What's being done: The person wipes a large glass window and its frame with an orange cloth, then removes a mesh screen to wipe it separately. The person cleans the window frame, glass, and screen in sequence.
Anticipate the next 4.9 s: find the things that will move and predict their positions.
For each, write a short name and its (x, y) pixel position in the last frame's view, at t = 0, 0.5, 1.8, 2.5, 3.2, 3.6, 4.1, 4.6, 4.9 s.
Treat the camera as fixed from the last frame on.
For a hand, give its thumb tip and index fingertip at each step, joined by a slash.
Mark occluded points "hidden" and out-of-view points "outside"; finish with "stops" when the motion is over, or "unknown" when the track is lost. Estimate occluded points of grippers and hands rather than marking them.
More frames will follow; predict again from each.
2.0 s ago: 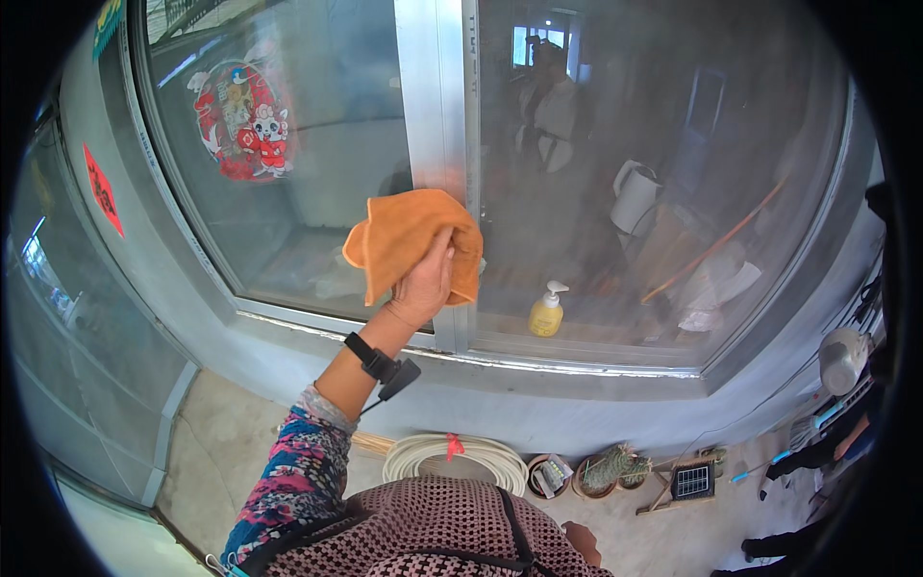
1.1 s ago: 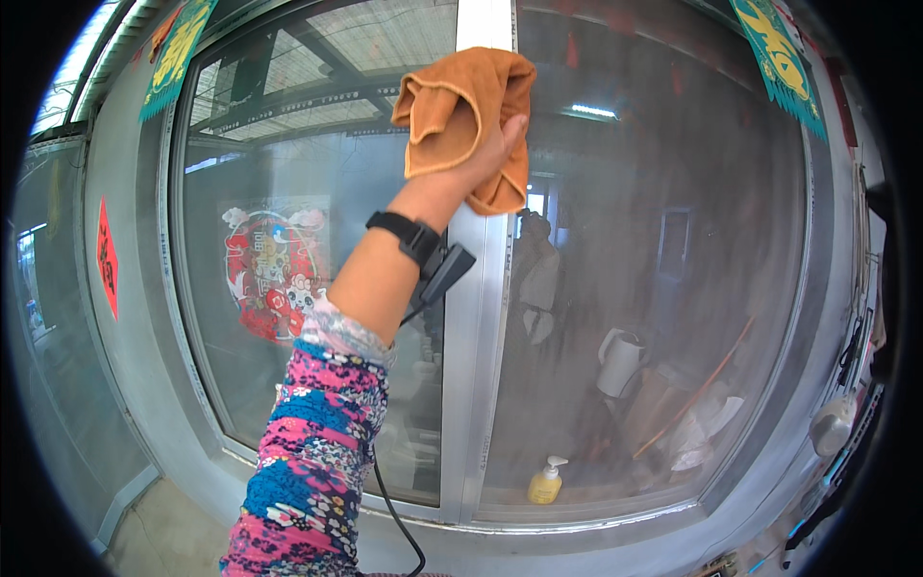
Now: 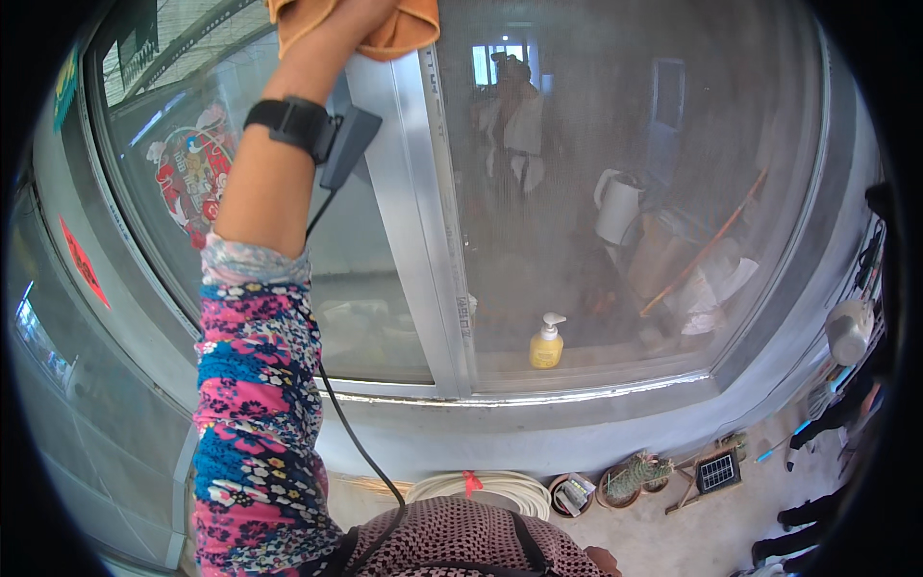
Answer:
orange cloth: (378, 23) (408, 253) (414, 275) (358, 268) (295, 60) hidden hidden hidden (329, 203)
left hand: outside (461, 259)/(434, 218) (461, 282)/(440, 247) (379, 277)/(376, 238) outside unknown
right hand: (578, 559)/(580, 551) (603, 566)/(605, 565) (595, 557)/(598, 559) (540, 540)/(548, 540) (528, 547)/(532, 542) (549, 543)/(550, 540) (529, 549)/(533, 546) (554, 543)/(556, 539) (570, 556)/(572, 551)

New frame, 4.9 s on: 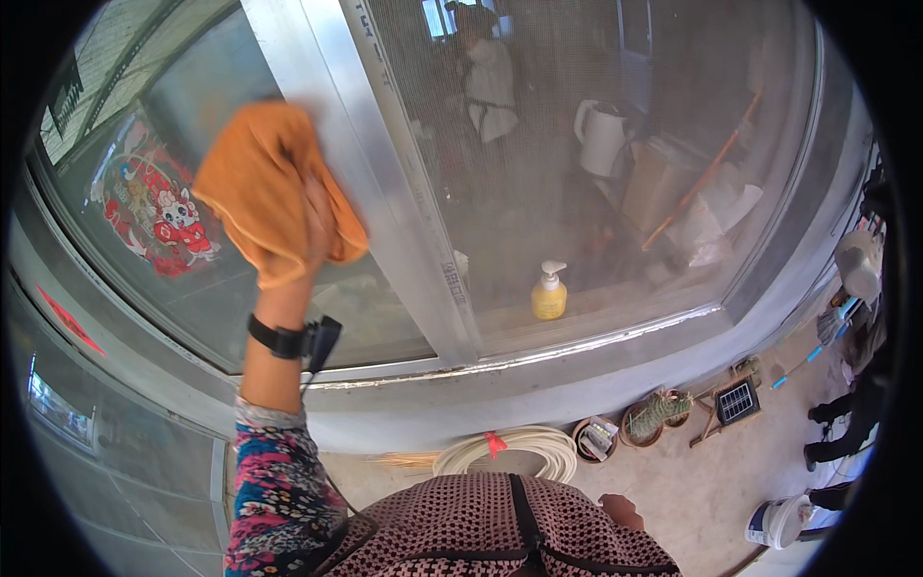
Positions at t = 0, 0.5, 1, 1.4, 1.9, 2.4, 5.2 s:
orange cloth: (271, 188) (401, 358) (298, 264) (169, 195) (173, 301) (143, 266) hidden
left hand: (315, 172)/(277, 140) (431, 353)/(417, 331) (341, 255)/(303, 227) (198, 170)/(174, 143) (177, 287)/(164, 279) (156, 243)/(134, 245) unknown
right hand: (598, 509)/(599, 503) (614, 518)/(615, 512) (601, 509)/(602, 502) (580, 501)/(582, 494) (543, 488)/(549, 482) (506, 464)/(513, 458) (473, 508)/(476, 504)

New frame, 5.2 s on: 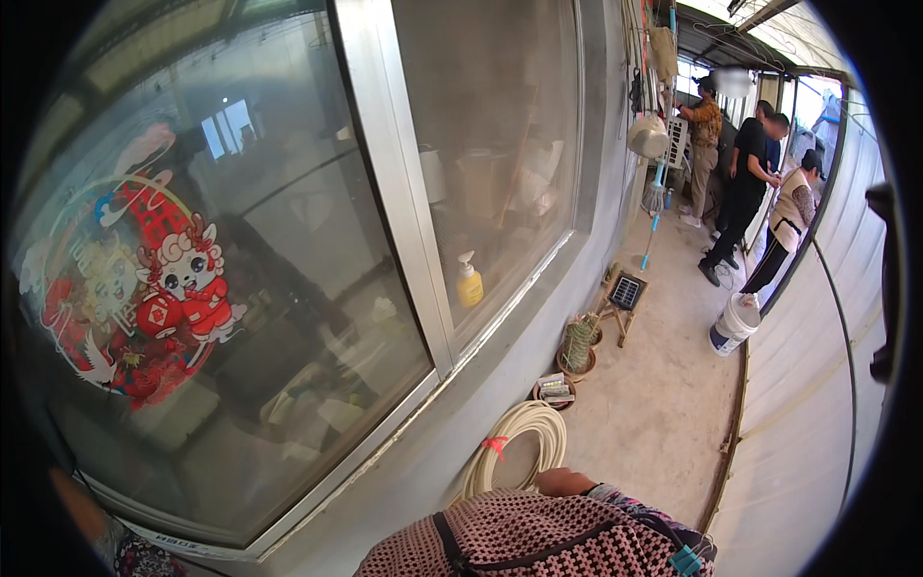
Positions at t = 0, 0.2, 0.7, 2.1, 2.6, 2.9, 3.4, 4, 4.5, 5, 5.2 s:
orange cloth: hidden hidden hidden (261, 534) (210, 473) (248, 393) (375, 413) (408, 368) (421, 363) (483, 422) (485, 395)
right hand: (547, 488)/(544, 487) (534, 498)/(534, 496) (552, 487)/(549, 486) (578, 481)/(577, 474) (569, 488)/(566, 482) (579, 493)/(576, 490) (611, 488)/(607, 485) (634, 489)/(632, 485) (648, 417)/(643, 415) (660, 419)/(655, 416) (661, 411)/(656, 410)

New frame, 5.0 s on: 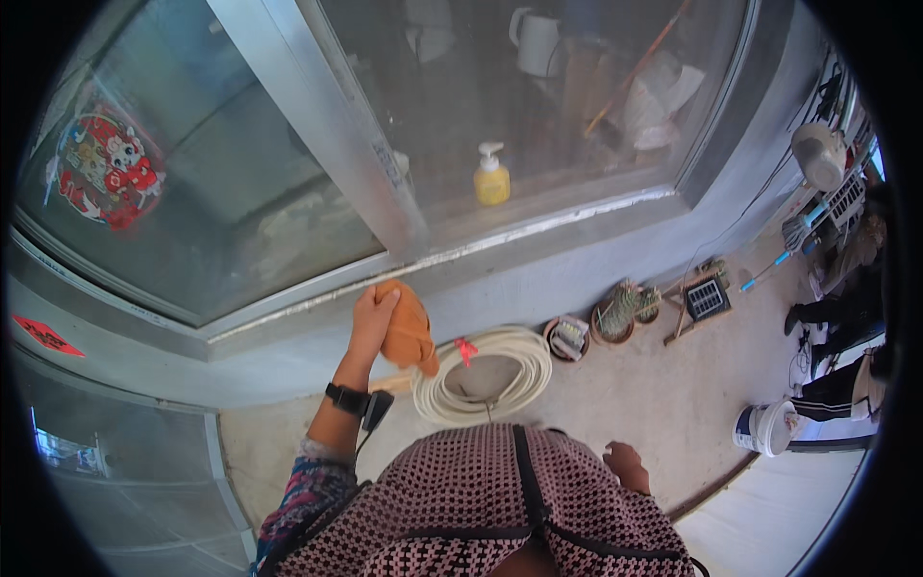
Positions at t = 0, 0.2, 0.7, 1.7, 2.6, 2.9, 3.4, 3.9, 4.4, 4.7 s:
orange cloth: (405, 326) (426, 302) (429, 271) (529, 232) (643, 194) (610, 206) (542, 244) (548, 223) (555, 173) (600, 163)
left hand: (397, 290)/(394, 288) (415, 281)/(405, 280) (431, 260)/(419, 250) (559, 235)/(560, 221) (666, 203)/(670, 196) (635, 215)/(636, 205) (531, 235)/(524, 223) (527, 180)/(535, 159) (527, 137)/(530, 119) (582, 135)/(579, 115)
right hand: (603, 455)/(606, 448) (611, 450)/(612, 443) (652, 402)/(651, 397) (654, 408)/(651, 404) (654, 423)/(652, 418) (658, 405)/(656, 400) (632, 331)/(628, 319) (604, 203)/(598, 164) (579, 204)/(564, 160) (599, 184)/(612, 136)

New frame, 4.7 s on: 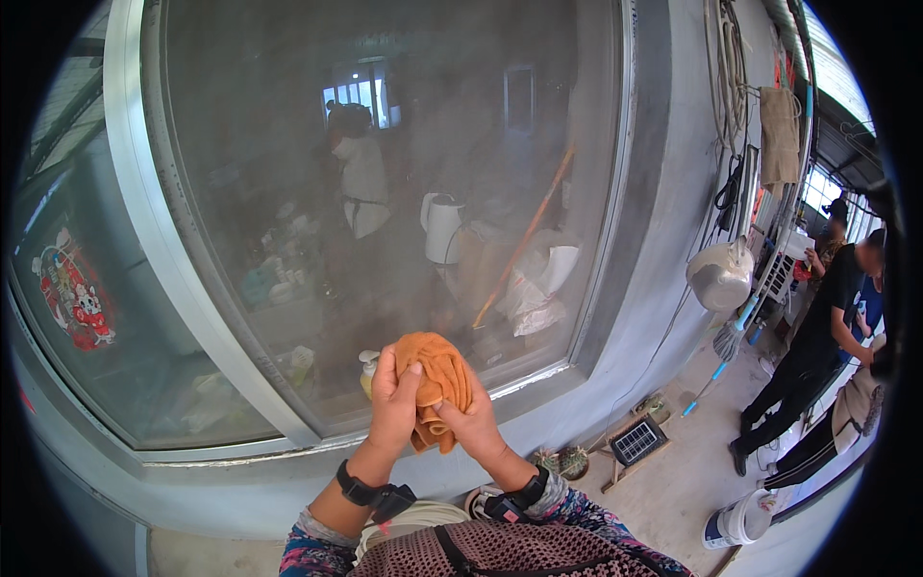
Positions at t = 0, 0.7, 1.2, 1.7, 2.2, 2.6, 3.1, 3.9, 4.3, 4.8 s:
orange cloth: (434, 382) (657, 43) outside outside (612, 24) (611, 120) (602, 272) (533, 349) (407, 405) (243, 340)
left hand: (410, 362)/(411, 342) (207, 322)/(180, 301) (206, 329)/(176, 311) (202, 320)/(170, 301) (194, 250)/(165, 230) (210, 216)/(180, 196) (215, 231)/(186, 209) (257, 311)/(237, 286) (377, 402)/(383, 396) (254, 333)/(242, 303)
right hand: (435, 400)/(456, 350) (657, 44)/(680, 22) outside outside (623, 48)/(616, 15) (619, 153)/(615, 117) (607, 296)/(605, 268) (539, 343)/(526, 330) (414, 370)/(389, 359) (410, 410)/(400, 391)

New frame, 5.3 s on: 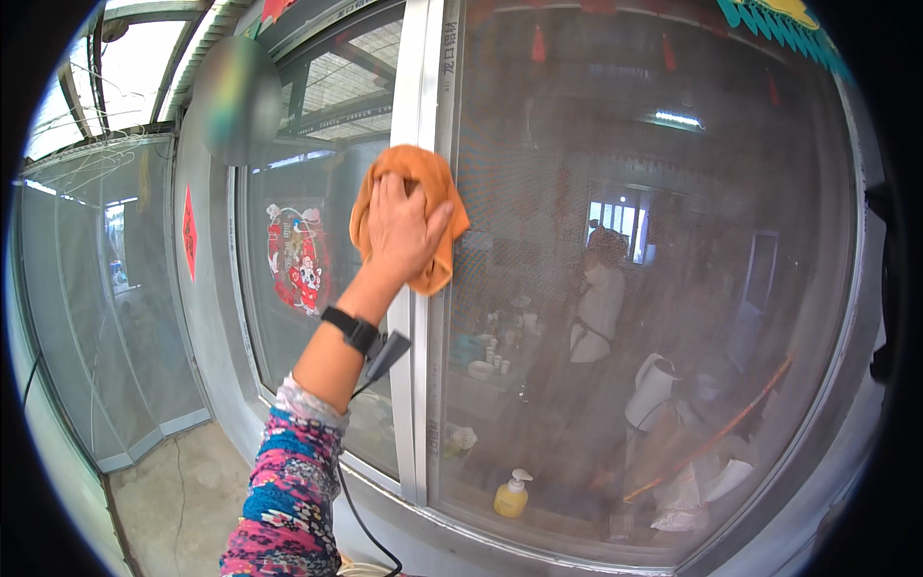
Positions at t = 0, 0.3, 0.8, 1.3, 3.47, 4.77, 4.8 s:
orange cloth: (411, 209) (416, 104) (409, 115) (404, 124) (410, 403) (485, 458) (494, 457)
left hand: (445, 203)/(426, 183) (453, 86)/(432, 69) (435, 37)/(432, 34) (416, 87)/(414, 66) (438, 418)/(432, 401) (480, 458)/(477, 443) (492, 456)/(488, 442)

